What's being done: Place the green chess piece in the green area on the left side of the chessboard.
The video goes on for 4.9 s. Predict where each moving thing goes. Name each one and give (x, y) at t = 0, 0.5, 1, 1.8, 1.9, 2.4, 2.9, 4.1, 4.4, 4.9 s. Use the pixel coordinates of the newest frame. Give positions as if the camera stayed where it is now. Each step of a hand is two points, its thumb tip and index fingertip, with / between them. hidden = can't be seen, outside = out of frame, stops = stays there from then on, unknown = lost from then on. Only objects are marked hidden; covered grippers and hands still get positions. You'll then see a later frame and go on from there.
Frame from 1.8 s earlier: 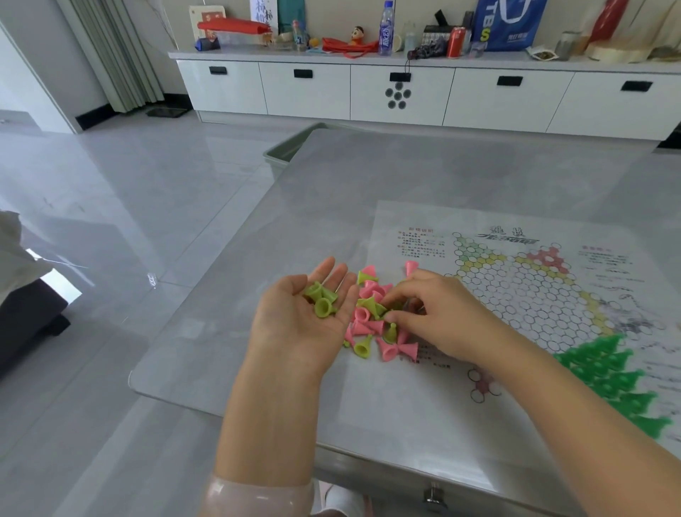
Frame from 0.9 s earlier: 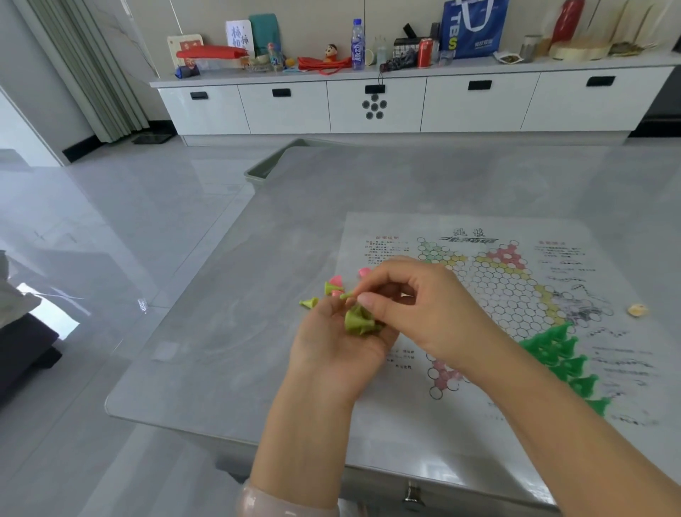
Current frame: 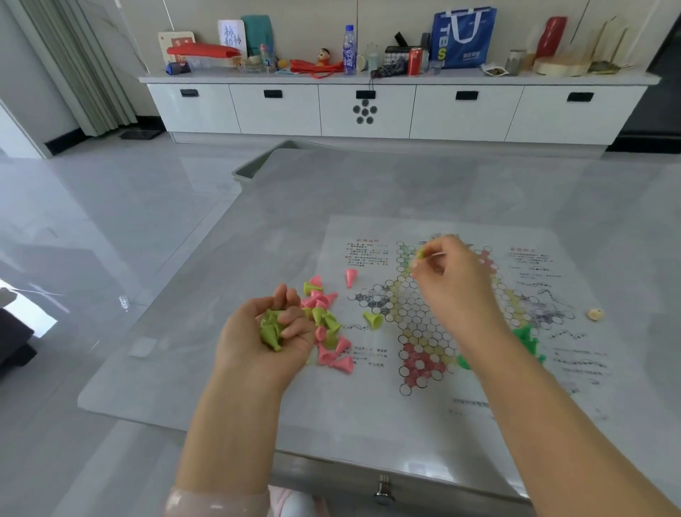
light green cone piece: (422, 254) (349, 260) (349, 252) (351, 292) stops
light green cone piece: hidden hidden hidden hidden hidden hidden (305, 294) (372, 287) (364, 286) (363, 287)
handful of light green cone pieces: (271, 329) (252, 323) (230, 329) (264, 327) (265, 316) (262, 310) (292, 311) (273, 319) stops
left hand: (287, 304)/(291, 291) (268, 295)/(265, 283) (243, 301)/(242, 287) (271, 302)/(288, 293) (273, 293)/(289, 288) (268, 287)/(285, 279) (292, 279)/(325, 268) (287, 286)/(311, 274) stops
right hand: (416, 256)/(414, 249) (341, 260)/(341, 265) (338, 251)/(336, 253) (350, 292)/(351, 287) (351, 292)/(351, 287) (359, 280)/(356, 273) (308, 298)/(302, 292) (375, 283)/(375, 282) (366, 282)/(366, 281) (365, 284)/(367, 277)

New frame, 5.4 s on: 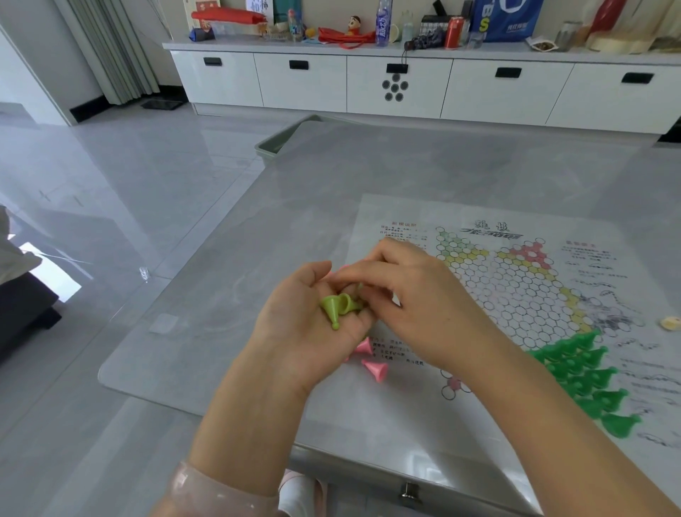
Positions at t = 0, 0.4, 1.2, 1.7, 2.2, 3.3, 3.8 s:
light green cone piece: (348, 278) (378, 273) (423, 277) (404, 292) (401, 289) hidden (403, 290)
light green cone piece: hidden hidden hidden hidden hidden (360, 289) (393, 272)
handful of light green cone pieces: (339, 307) (344, 310) (315, 301) (317, 302) (316, 301) hidden hidden
left hand: (340, 267)/(375, 262) (350, 265)/(394, 269) (327, 269)/(351, 257) (330, 268)/(349, 254) (329, 268)/(349, 254) (356, 261)/(383, 256) (388, 262)/(392, 279)
right hand: (358, 283)/(325, 273) (378, 274)/(362, 257) (424, 274)/(420, 272) (406, 289)/(404, 287) (403, 286)/(402, 285) (367, 301)/(359, 292) (397, 271)/(399, 274)

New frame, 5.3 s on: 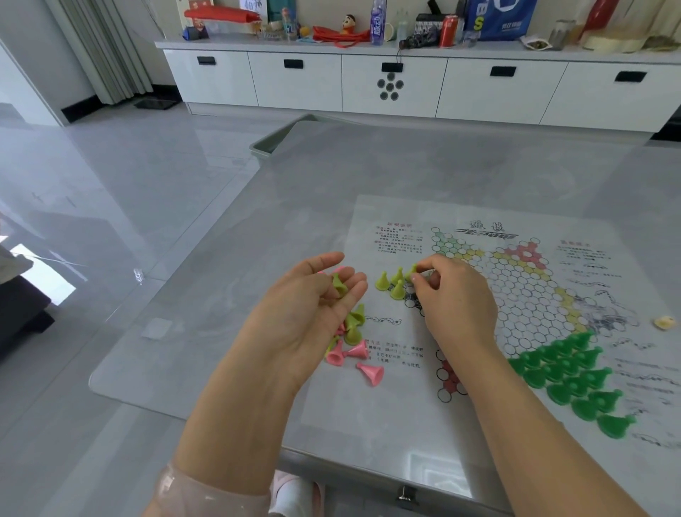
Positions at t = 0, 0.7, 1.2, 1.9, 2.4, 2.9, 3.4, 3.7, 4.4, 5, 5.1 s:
light green cone piece: (338, 286) (378, 280) (435, 280) (411, 286) stops
light green cone piece: hidden hidden hidden hidden hidden hidden hidden (349, 269) (362, 272) (362, 264) (385, 255)
bunch of light green cone pieces: hidden hidden hidden hidden hidden hidden hidden (318, 287) (343, 301) stops
left hand: (337, 298)/(350, 259) (374, 280)/(388, 235) (356, 270)/(383, 246) (296, 282)/(302, 265) (302, 278)/(309, 270) (300, 298)/(306, 285) (299, 273)/(323, 273) (334, 276)/(348, 271) (364, 265)/(365, 268) (359, 258)/(366, 274) (355, 262)/(371, 270)
right hand: (415, 269)/(413, 267) (388, 263)/(378, 290) (441, 274)/(437, 286) (412, 277)/(414, 280) (427, 264)/(431, 285) (344, 315)/(341, 289) (350, 313)/(346, 301) (350, 280)/(351, 265) (353, 283)/(361, 270) (359, 270)/(358, 269) (384, 253)/(385, 250)

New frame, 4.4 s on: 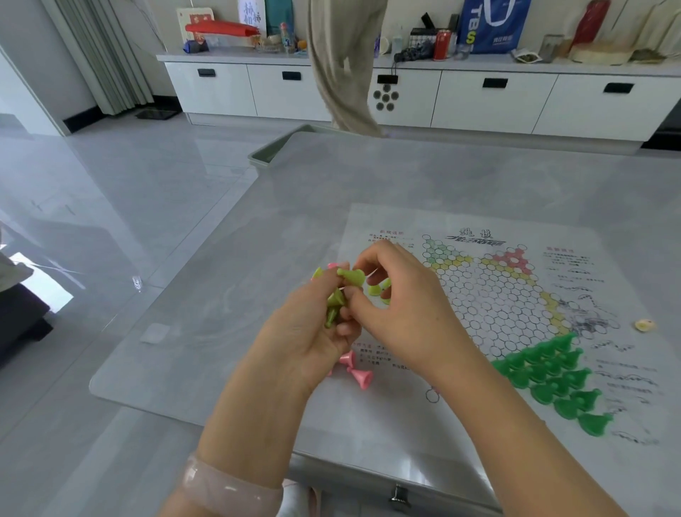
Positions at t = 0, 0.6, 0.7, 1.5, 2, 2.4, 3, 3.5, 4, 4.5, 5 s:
light green cone piece: (352, 277) (352, 270) (373, 261) (404, 306) stops
light green cone piece: hidden hidden hidden hidden hidden hidden (365, 282) (437, 255) (421, 278) stops
light green cone piece: hidden hidden hidden hidden hidden hidden hidden hidden (330, 277) (347, 267) (357, 278)
bunch of light green cone pieces: (335, 305) (335, 307) (336, 306) (318, 299) (312, 300) (321, 297) (342, 318) (320, 305) (321, 295) hidden hidden
left hand: (355, 271)/(356, 273) (350, 264)/(356, 279) (346, 268)/(361, 276) (328, 263)/(335, 272) (320, 280)/(343, 272) (330, 281)/(349, 267) (368, 266)/(367, 280) (339, 278)/(349, 271) (336, 277)/(351, 265) (349, 269)/(360, 273) (359, 273)/(355, 279)
right hand: (344, 288)/(352, 275) (349, 275)/(349, 274) (373, 259)/(374, 256) (408, 299)/(406, 298) (403, 297)/(403, 298) (415, 283)/(416, 288) (365, 286)/(363, 279) (438, 254)/(434, 248) (425, 272)/(422, 274) (423, 269)/(418, 271) (439, 252)/(422, 250)

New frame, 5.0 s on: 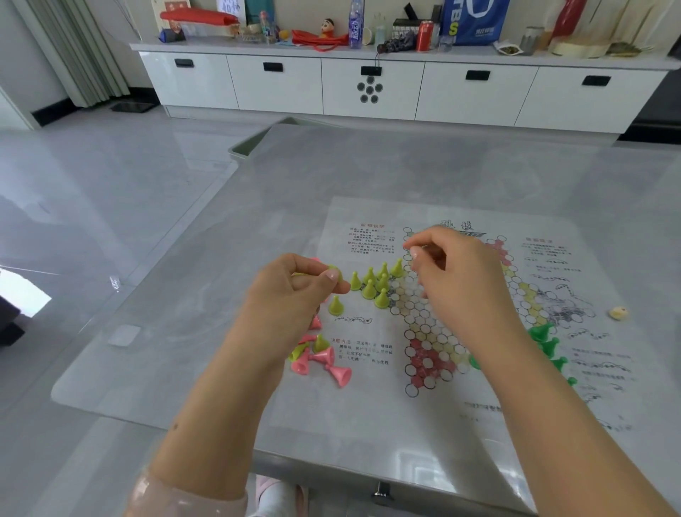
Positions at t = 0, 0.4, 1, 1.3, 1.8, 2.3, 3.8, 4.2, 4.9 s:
light green cone piece: (334, 273) (365, 277) (372, 282) (421, 275) (404, 285) (396, 282) stops
light green cone piece: hidden hidden hidden hidden (297, 274) (285, 259) (299, 263) (298, 262) (338, 282)
left hand: (336, 268)/(332, 274) (363, 267)/(349, 275) (362, 268)/(364, 287) (309, 285)/(324, 277) (307, 267)/(321, 255) (305, 250)/(317, 257) (310, 259)/(310, 258) (310, 260)/(311, 259) (356, 281)/(341, 278)
right hand: (417, 244)/(400, 243) (355, 286)/(347, 274) (352, 292)/(353, 288) (412, 271)/(413, 273) (413, 277)/(407, 277) (398, 275)/(397, 276) (404, 279)/(402, 278) (402, 277)/(401, 276) (341, 284)/(330, 273)

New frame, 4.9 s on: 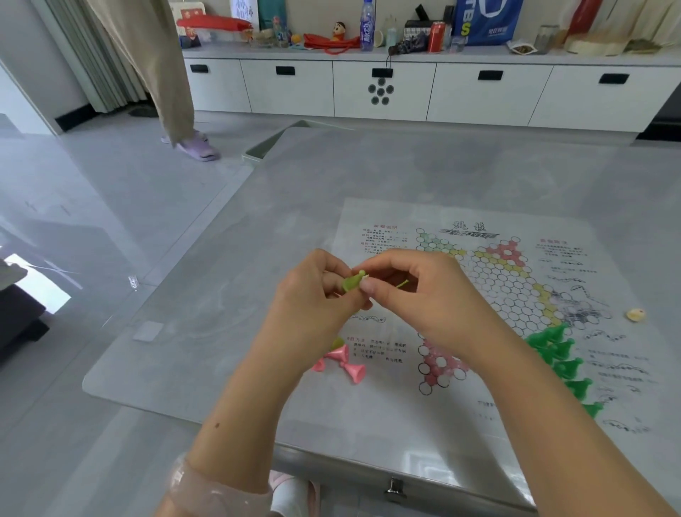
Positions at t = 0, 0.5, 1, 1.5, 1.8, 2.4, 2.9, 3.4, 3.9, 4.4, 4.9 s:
light green cone piece: (353, 281) (400, 247) (386, 252) (391, 251) (394, 251) (405, 248) (437, 281) (411, 295) (409, 293) (411, 294) hidden
small bunch of light green cone pieces: hidden (299, 344) (299, 339) (292, 327) (287, 320) (311, 329) (315, 301) (311, 298) (314, 300) (317, 302) (329, 301)
left hand: (371, 281)/(356, 278) (281, 288)/(278, 288) (320, 334)/(301, 328) (292, 327)/(294, 318) (275, 308)/(298, 306) (339, 339)/(338, 333) (336, 289)/(327, 303) (327, 284)/(324, 300) (330, 285)/(328, 300) (340, 284)/(332, 305) (353, 289)/(351, 302)
right hand: (357, 284)/(346, 273) (400, 242)/(391, 241) (388, 247)/(379, 246) (396, 247)/(385, 244) (398, 245)/(387, 243) (407, 242)/(398, 241) (444, 273)/(438, 277) (415, 283)/(413, 285) (412, 285)/(412, 288) (427, 278)/(423, 282) (348, 312)/(348, 303)

